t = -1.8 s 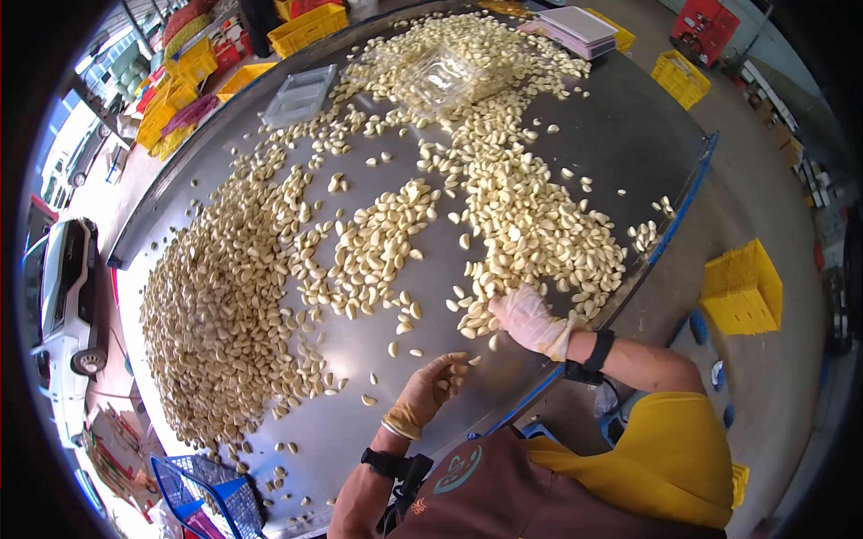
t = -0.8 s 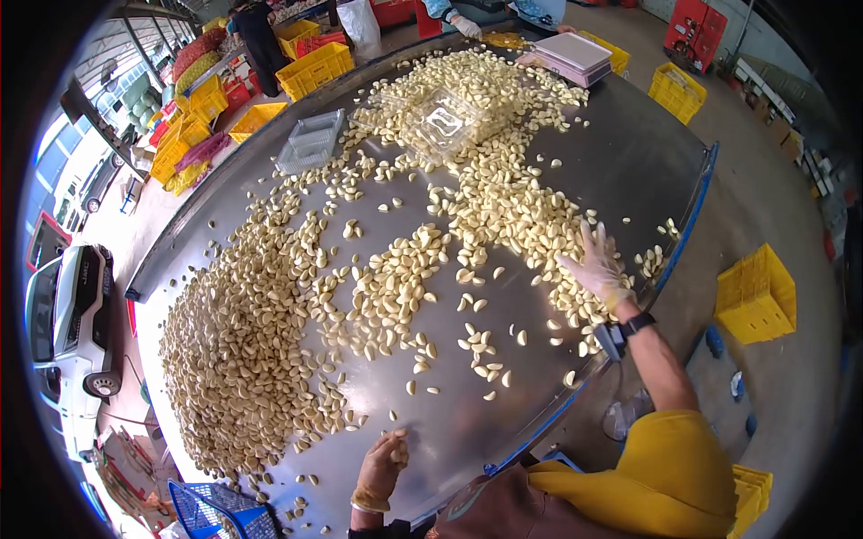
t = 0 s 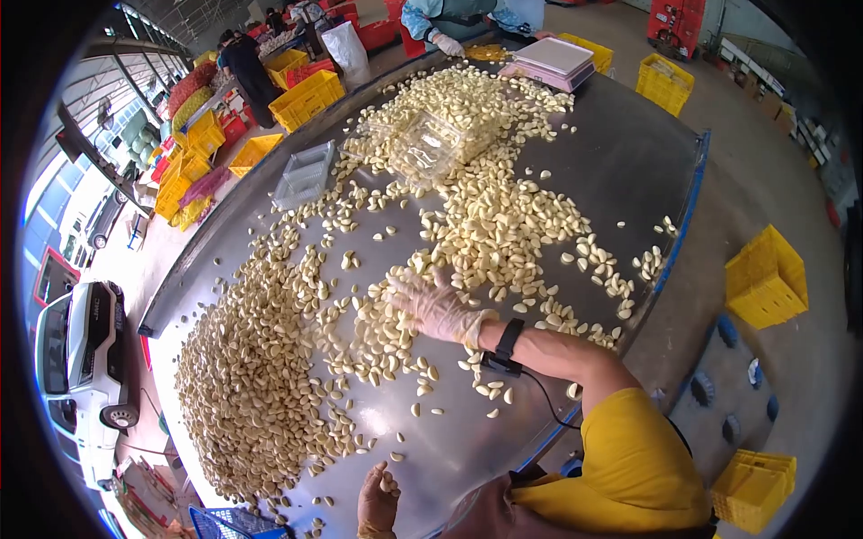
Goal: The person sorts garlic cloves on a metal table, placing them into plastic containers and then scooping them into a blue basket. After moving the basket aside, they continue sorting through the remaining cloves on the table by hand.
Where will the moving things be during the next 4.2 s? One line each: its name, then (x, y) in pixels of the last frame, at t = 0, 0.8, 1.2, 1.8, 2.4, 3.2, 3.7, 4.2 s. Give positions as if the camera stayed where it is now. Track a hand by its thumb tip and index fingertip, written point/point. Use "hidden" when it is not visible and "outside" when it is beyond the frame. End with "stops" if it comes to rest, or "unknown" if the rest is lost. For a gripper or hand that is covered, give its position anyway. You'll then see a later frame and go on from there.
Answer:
handful of peeled garlic cloves: (387, 482) hidden hidden (392, 431) (324, 505) (367, 503) (415, 462) (399, 485)
pile of peeled garlic cloves: (506, 226) (506, 226) (506, 226) (506, 226) (509, 231) (510, 239) (518, 261) (510, 255)
left hand: (377, 476)/(385, 466) (249, 528)/(235, 520) (316, 455)/(312, 443) (376, 420)/(386, 412) (313, 501)/(310, 489) (348, 494)/(354, 484) (389, 457)/(406, 444) (387, 475)/(397, 468)
right hand: (414, 317)/(398, 291) (476, 206)/(474, 197) (474, 204)/(475, 205) (368, 387)/(347, 369) (495, 283)/(494, 248) (483, 224)/(479, 201) (419, 366)/(410, 358) (523, 305)/(508, 282)

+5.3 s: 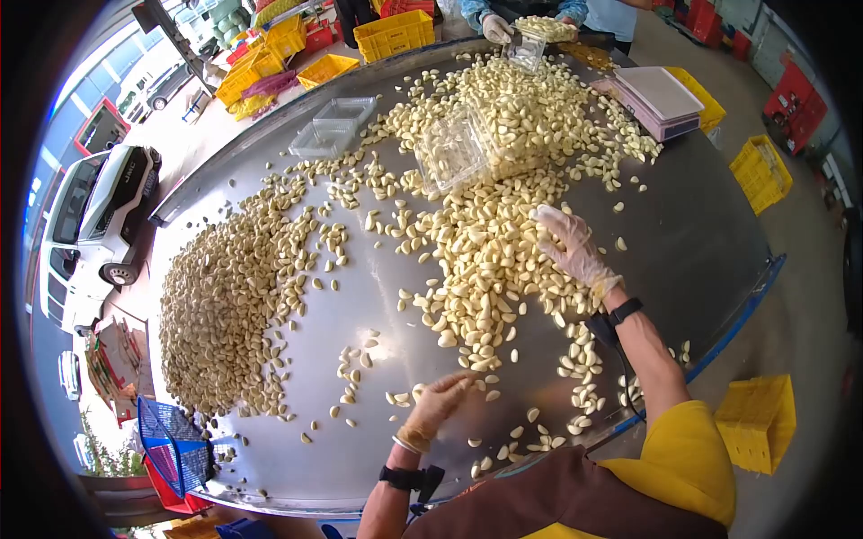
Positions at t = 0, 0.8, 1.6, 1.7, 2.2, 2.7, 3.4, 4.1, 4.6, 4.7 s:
handful of peeled garlic cloves: hidden hidden hidden hidden (498, 385) (439, 378) (452, 385) (437, 383) (448, 384) (444, 378)
pile of peeled garlic cloves: (495, 249) (504, 259) (512, 288) (509, 285) (509, 285) (509, 285) (509, 285) (495, 297) stops
left hand: (468, 381)/(474, 372) (473, 344)/(458, 311) (469, 329)/(464, 300) (466, 333)/(462, 309) (493, 359)/(515, 358) (433, 362)/(445, 350) (443, 367)/(459, 354) (427, 361)/(440, 349) (439, 364)/(451, 353) (431, 362)/(447, 352)
right hand: (536, 248)/(532, 218) (524, 364)/(505, 321) (574, 257)/(568, 236) (569, 267)/(561, 253) (518, 320)/(513, 303) (527, 291)/(518, 269) (506, 290)/(506, 291) (478, 268)/(465, 247) (492, 297)/(488, 287) (471, 337)/(465, 324)

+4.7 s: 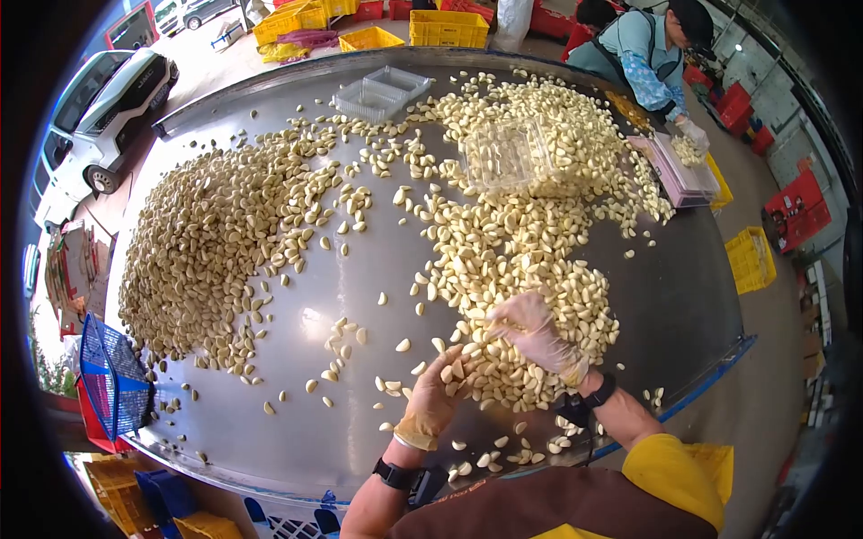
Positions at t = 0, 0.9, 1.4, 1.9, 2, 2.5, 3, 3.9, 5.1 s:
handful of peeled garlic cloves: (454, 373) (446, 367) (448, 366) (443, 368) (427, 361) (396, 356) (406, 360) (463, 377) (459, 378)
pile of peeled garlic cloves: (520, 296) (519, 314) (521, 310) (515, 319) (517, 322) (518, 319) (545, 303) (555, 285) (555, 285)
left hand: (446, 355)/(462, 348) (437, 350)/(447, 344) (438, 354)/(450, 346) (426, 350)/(443, 340) (411, 345)/(426, 334) (378, 343)/(386, 326) (389, 343)/(397, 328) (454, 359)/(469, 350) (450, 359)/(463, 356)
right hand: (493, 338)/(489, 323) (514, 249)/(518, 218) (510, 222)/(514, 221) (553, 233)/(564, 214) (551, 243)/(560, 220) (516, 328)/(506, 298) (497, 416)/(474, 396) (514, 280)/(514, 269) (580, 283)/(579, 275)

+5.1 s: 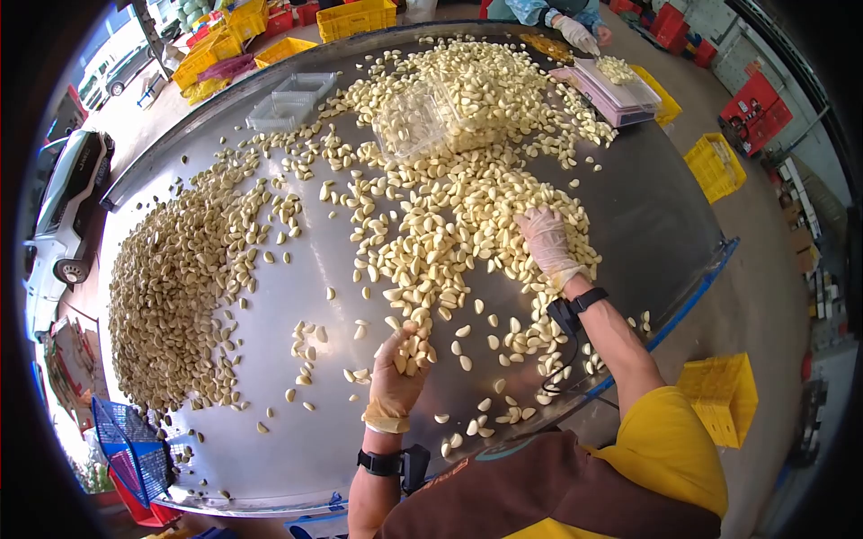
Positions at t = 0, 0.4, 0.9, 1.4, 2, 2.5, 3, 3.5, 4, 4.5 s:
handful of peeled garlic cloves: (411, 350) (431, 355) (420, 350) (410, 342) (388, 345) (478, 371) (427, 427) (260, 465) hidden hidden
pile of peeled garlic cloves: (483, 229) (483, 229) (493, 233) (483, 230) (484, 236) (484, 236) (484, 236) (473, 225) (474, 234) (501, 237)
left hand: (396, 333)/(410, 327) (419, 339)/(439, 326) (408, 335)/(425, 322) (396, 333)/(404, 313) (377, 333)/(384, 318) (469, 350)/(488, 348) (406, 409)/(432, 405) (234, 459)/(237, 452) (105, 443)/(93, 445) (176, 369)/(153, 347)
right hand: (523, 225)/(519, 217) (506, 239)/(505, 230) (567, 254)/(589, 232) (526, 320)/(508, 292) (518, 390)/(494, 382) (565, 342)/(562, 334) (561, 372)/(546, 373) (415, 289)/(397, 271) (357, 304)/(331, 268) (161, 353)/(141, 330)

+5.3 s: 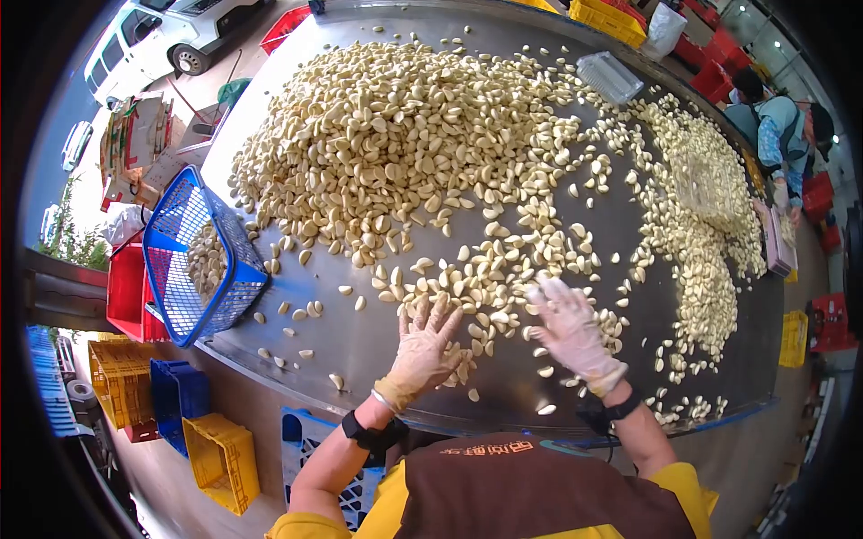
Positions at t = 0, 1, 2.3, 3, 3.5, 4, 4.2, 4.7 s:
small bunch of peeled garlic cloves: hidden (479, 326) (527, 375) (549, 386) (547, 360) (555, 362) (558, 363) (519, 309)
left hand: (469, 356)/(468, 321) (479, 318)/(486, 329) (531, 390)/(524, 382) (551, 378)/(559, 372) (552, 350)/(561, 347) (585, 356)/(597, 362) (563, 342)/(575, 348) (511, 291)/(523, 286)
right hand: (533, 338)/(529, 298) (565, 300)/(564, 292) (540, 373)/(529, 364) (625, 355)/(623, 346) (619, 340)/(623, 334) (593, 377)/(597, 358) (604, 359)/(606, 340) (567, 375)/(561, 337)

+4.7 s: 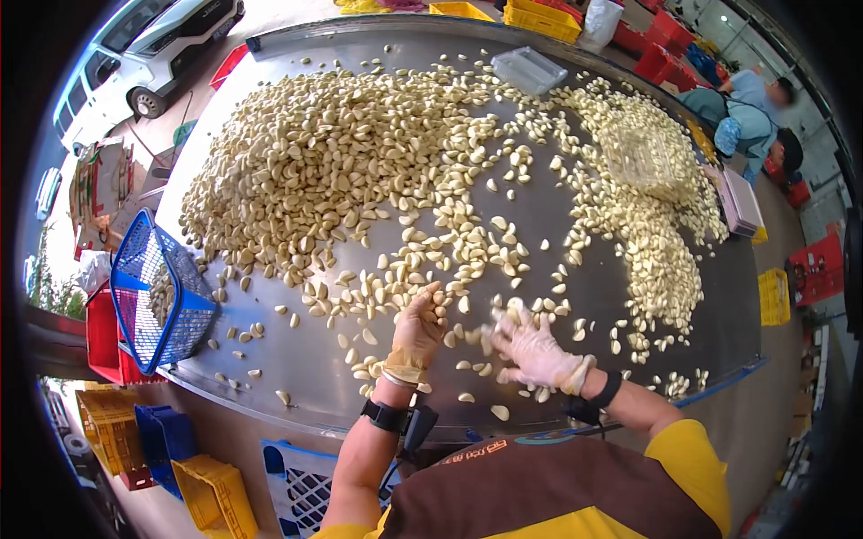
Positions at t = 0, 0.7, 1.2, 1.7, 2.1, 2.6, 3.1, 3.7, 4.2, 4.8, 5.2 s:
small bunch of peeled garlic cloves: (438, 307) (407, 289) (411, 288) (409, 288) (287, 310) hidden hidden hidden hidden hidden hidden
few peeled garlic cloves: hidden hidden hidden hidden hidden hidden hidden hidden hidden (391, 258) (382, 298)
left hand: (426, 291)/(439, 284) (392, 278)/(399, 266) (395, 277)/(407, 267) (386, 273)/(402, 264) (263, 298)/(273, 285) (176, 287)/(163, 263) (415, 331)/(423, 294) (399, 240)/(400, 199) (411, 221)/(411, 215) (388, 247)/(401, 248) (371, 280)/(390, 281)
right hand: (504, 368)/(491, 331) (499, 243)/(494, 231) (476, 245)/(476, 242) (412, 238)/(408, 233) (383, 255)/(377, 245) (417, 389)/(394, 365) (441, 321)/(428, 287) (457, 201)/(457, 169) (435, 218)/(435, 213) (475, 220)/(474, 209) (467, 221)/(461, 214)

